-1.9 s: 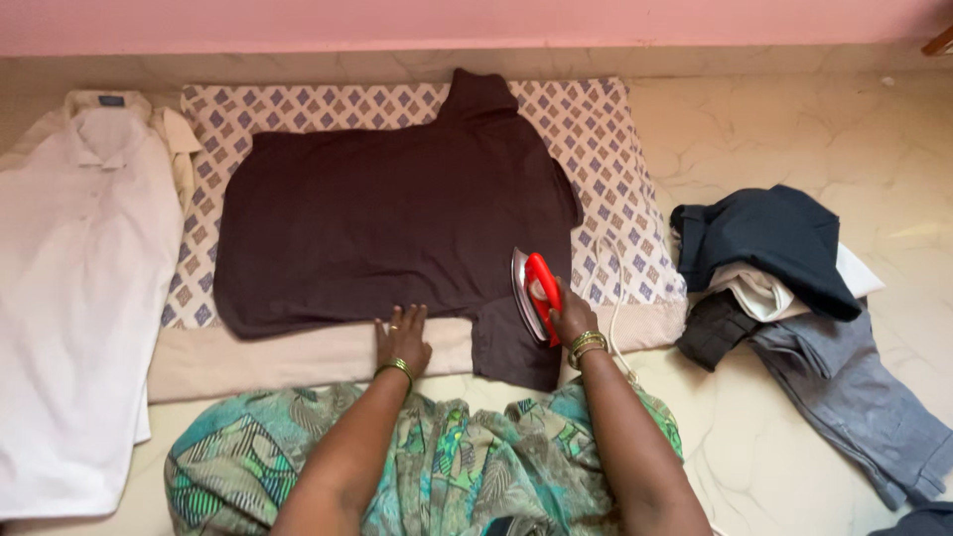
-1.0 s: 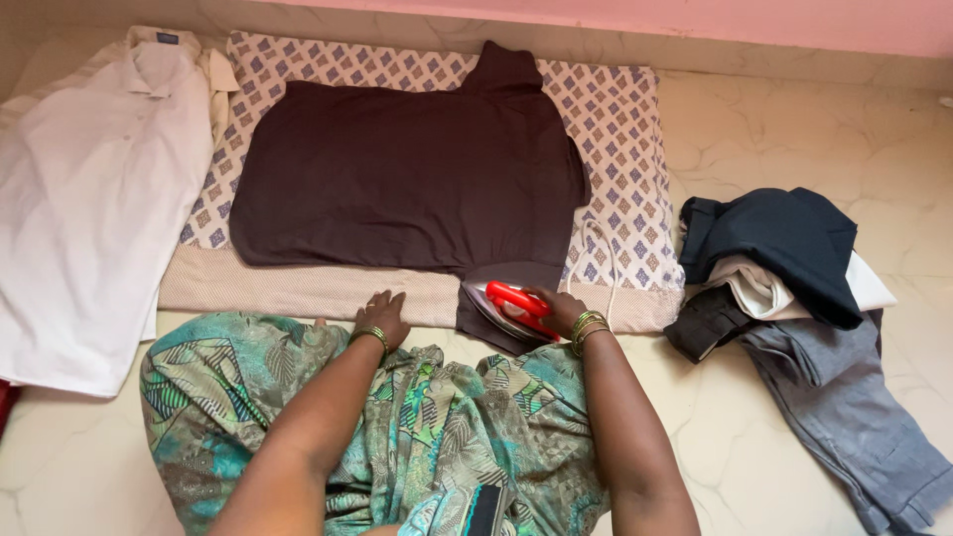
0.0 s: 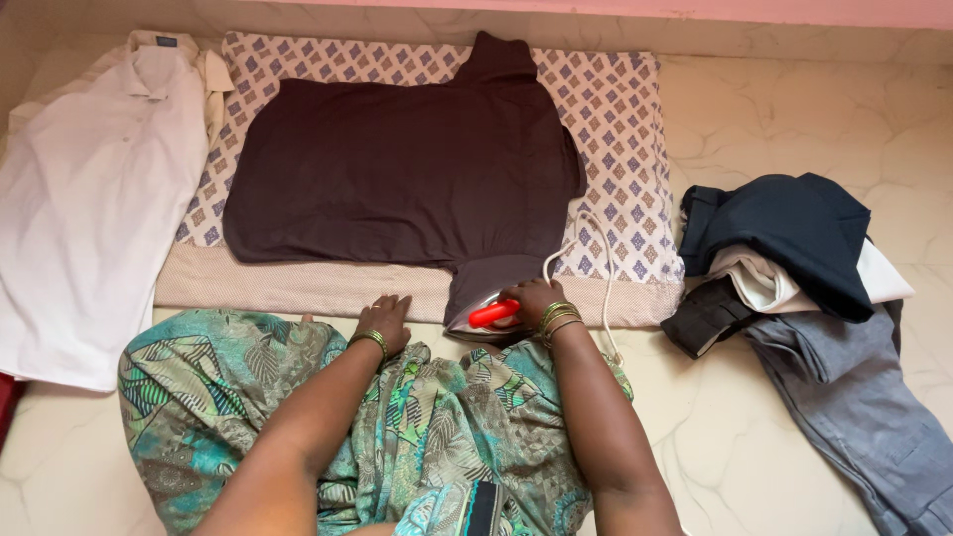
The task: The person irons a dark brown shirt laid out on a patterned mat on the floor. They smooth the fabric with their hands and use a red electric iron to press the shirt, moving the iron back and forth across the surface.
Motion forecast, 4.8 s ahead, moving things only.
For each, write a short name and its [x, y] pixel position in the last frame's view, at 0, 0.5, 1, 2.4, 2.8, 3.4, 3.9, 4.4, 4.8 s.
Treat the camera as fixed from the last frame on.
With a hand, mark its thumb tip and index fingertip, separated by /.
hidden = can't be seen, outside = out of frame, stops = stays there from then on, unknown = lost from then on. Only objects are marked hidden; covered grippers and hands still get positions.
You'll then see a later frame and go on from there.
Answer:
red electric iron: [491, 314] [528, 291] [640, 220] [608, 265] stops
left hand: [408, 330]/[407, 296] [433, 333]/[448, 298] [472, 342]/[491, 314] [477, 326]/[486, 318] [488, 330]/[490, 315] [480, 305]/[475, 304] [461, 280]/[453, 297] [475, 230]/[472, 223] [490, 181]/[495, 175]
right hand: [512, 316]/[501, 297] [536, 307]/[544, 284] [640, 248]/[662, 238] [609, 292]/[620, 262] [602, 289]/[615, 268] [638, 292]/[664, 271] [529, 250]/[526, 241] [529, 245]/[526, 239] [528, 244]/[543, 226]

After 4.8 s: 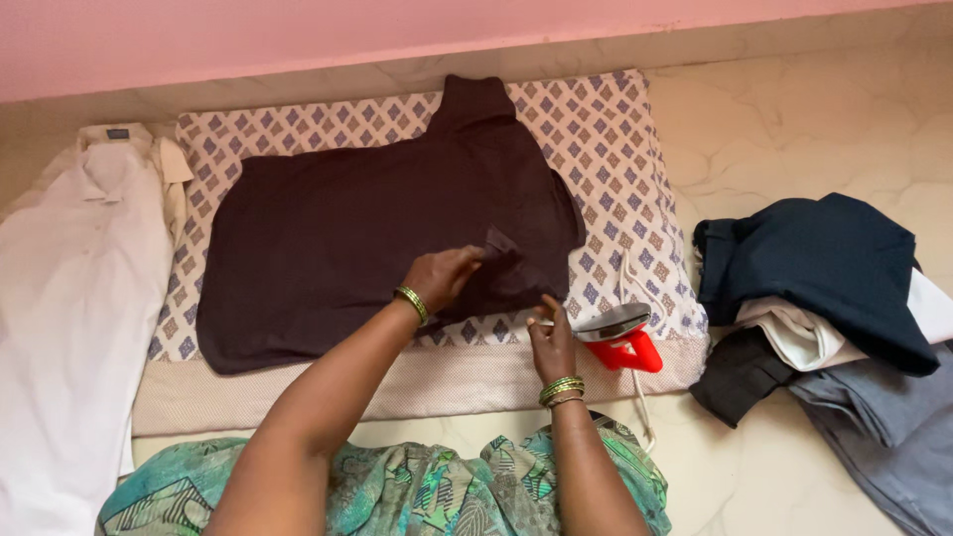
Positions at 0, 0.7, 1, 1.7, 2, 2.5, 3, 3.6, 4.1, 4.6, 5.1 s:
dark brown shirt: [395, 241] [387, 241] [389, 241] [360, 248] [355, 243] [360, 238] [369, 217] [370, 211] [389, 215] [384, 213] [380, 206]
left hand: [477, 263]/[483, 254] [244, 309]/[228, 302] [222, 342]/[223, 364] [239, 339]/[245, 345] [223, 343]/[233, 346] [224, 316]/[222, 312] [222, 274]/[230, 263] [230, 295]/[197, 298] [244, 303]/[222, 299] [240, 297]/[216, 294] [225, 272]/[220, 265]
right hand: [530, 320]/[544, 296] [522, 333]/[518, 316] [534, 329]/[532, 314] [546, 352]/[547, 338] [558, 355]/[557, 347] [552, 320]/[553, 310] [548, 198]/[551, 188] [541, 269]/[561, 254] [501, 209]/[520, 193] [532, 265]/[555, 250] [507, 270]/[529, 250]

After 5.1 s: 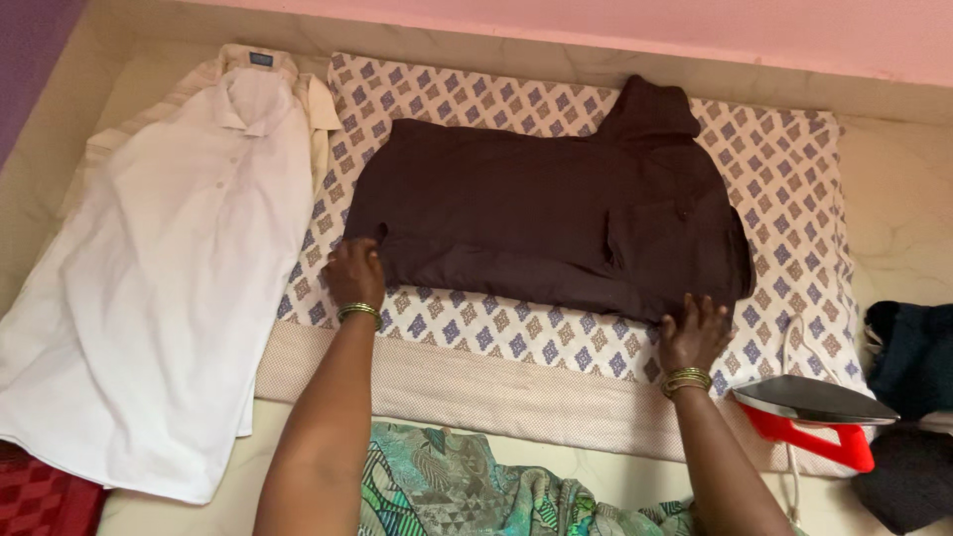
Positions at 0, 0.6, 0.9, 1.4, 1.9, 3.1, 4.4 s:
red electric iron: [812, 418] [812, 418] [812, 418] [812, 418] [807, 398] [646, 268] [708, 279]
left hand: [373, 255]/[368, 246] [428, 276]/[410, 246] [487, 291]/[476, 253] [500, 278]/[479, 247] [439, 246]/[409, 218] [556, 326]/[559, 292] [554, 326]/[559, 292]
right hand: [667, 313]/[692, 296] [553, 317]/[577, 286] [665, 423]/[669, 408] [840, 484]/[867, 467] [810, 424]/[815, 407] [649, 255]/[668, 248] [714, 266]/[737, 249]

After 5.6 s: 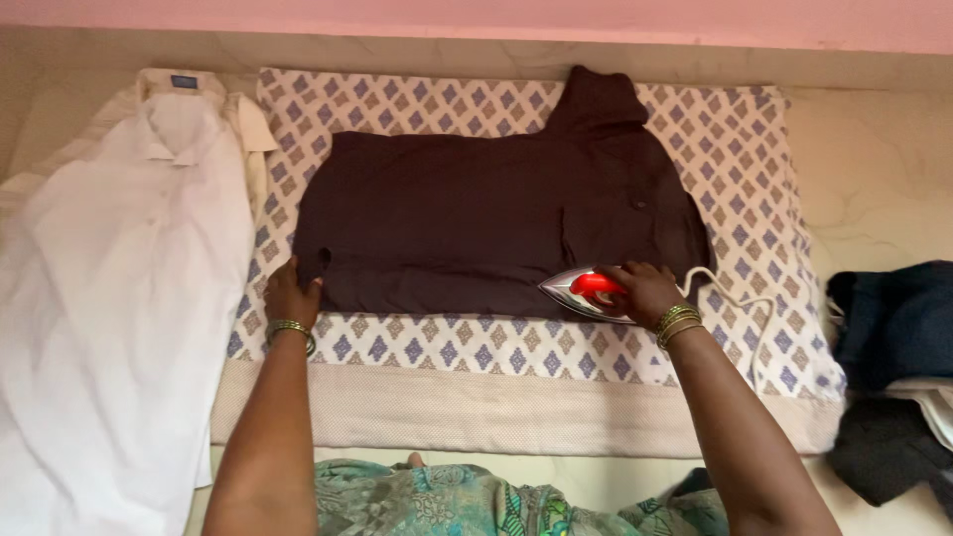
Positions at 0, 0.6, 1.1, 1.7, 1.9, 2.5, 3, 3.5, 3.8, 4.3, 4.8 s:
red electric iron: [593, 293] [506, 287] [520, 287] [464, 276] [449, 277] [510, 305] [406, 305] [352, 296] [367, 294] [397, 298] [398, 278]
left hand: [319, 280]/[292, 255] [331, 255]/[322, 253] [339, 261]/[326, 254] [293, 284]/[277, 276] [302, 288]/[292, 283] [311, 305]/[306, 300] [307, 306]/[303, 304] [304, 310]/[305, 306] [304, 306]/[303, 302] [332, 272]/[330, 255] [334, 276]/[325, 248]
right hand: [607, 299]/[600, 270] [517, 290]/[511, 261] [527, 289]/[531, 258] [469, 281]/[468, 250] [450, 279]/[452, 250] [524, 304]/[511, 278] [411, 305]/[409, 273] [356, 292]/[353, 266] [371, 291]/[377, 264] [402, 296]/[408, 265] [405, 274]/[412, 249]

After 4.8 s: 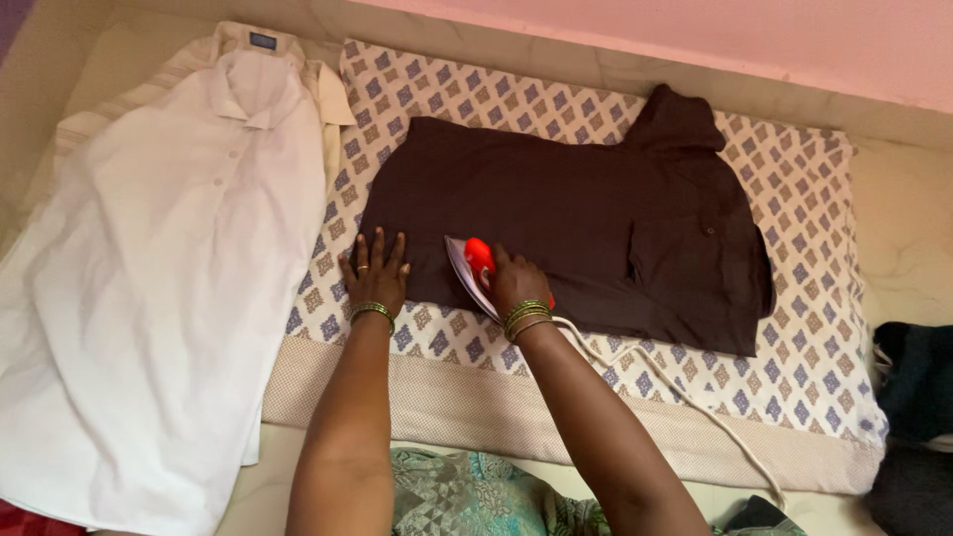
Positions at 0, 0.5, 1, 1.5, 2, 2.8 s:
red electric iron: [478, 275] [562, 299] [639, 319] [669, 334] [656, 317] [758, 353]
left hand: [408, 265]/[401, 234] [408, 266]/[403, 235] [408, 266]/[404, 236] [425, 255]/[419, 240] [550, 317]/[546, 278] [553, 321]/[551, 283]
right hand: [486, 272]/[495, 248] [570, 300]/[583, 272] [653, 315]/[669, 289] [684, 334]/[699, 308] [674, 319]/[684, 293] [782, 359]/[792, 333]

